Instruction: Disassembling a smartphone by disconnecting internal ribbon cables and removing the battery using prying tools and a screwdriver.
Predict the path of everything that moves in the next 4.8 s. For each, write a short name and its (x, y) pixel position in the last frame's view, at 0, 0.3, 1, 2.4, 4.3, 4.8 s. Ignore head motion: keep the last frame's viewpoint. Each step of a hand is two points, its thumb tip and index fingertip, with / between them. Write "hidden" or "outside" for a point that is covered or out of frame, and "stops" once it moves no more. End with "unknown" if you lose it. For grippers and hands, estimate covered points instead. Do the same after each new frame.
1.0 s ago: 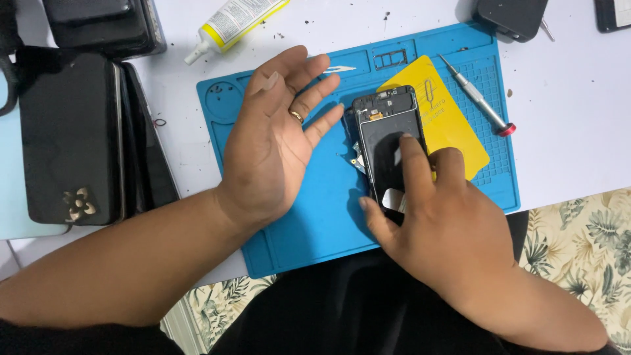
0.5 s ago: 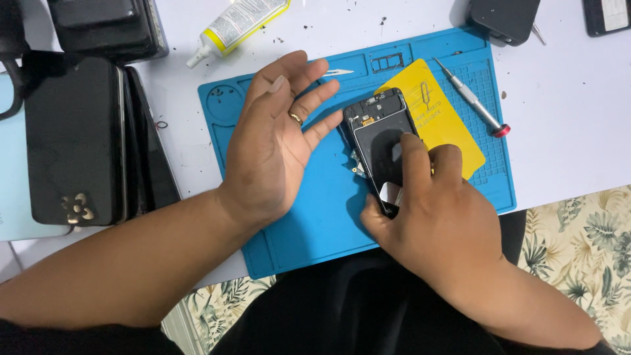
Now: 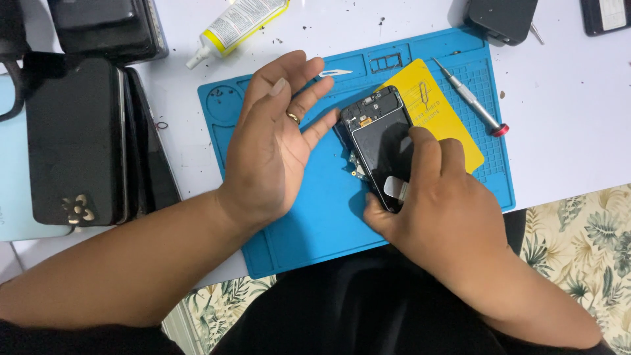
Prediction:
disassembled smartphone with blue back housing: (385, 147) (384, 146) (472, 116) (604, 83) hidden hidden
left hand: (281, 90)/(301, 59) (281, 94)/(302, 64) (296, 95)/(307, 65) (304, 93)/(313, 63) (295, 86)/(306, 66) (298, 83)/(305, 56)
right hand: (370, 198)/(419, 137) (371, 193)/(421, 134) (444, 171)/(505, 113) (564, 112)/(566, 127) unknown

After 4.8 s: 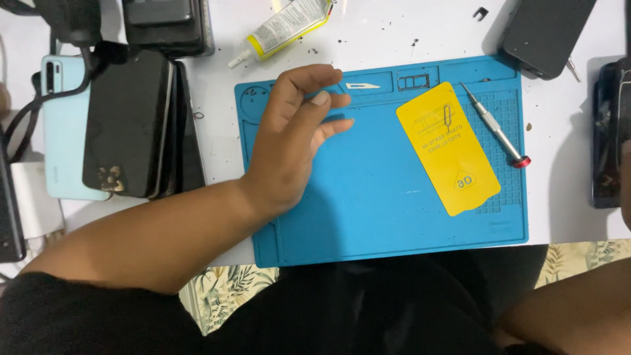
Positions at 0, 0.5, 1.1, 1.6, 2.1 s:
left hand: (322, 98)/(333, 74) outside outside outside outside

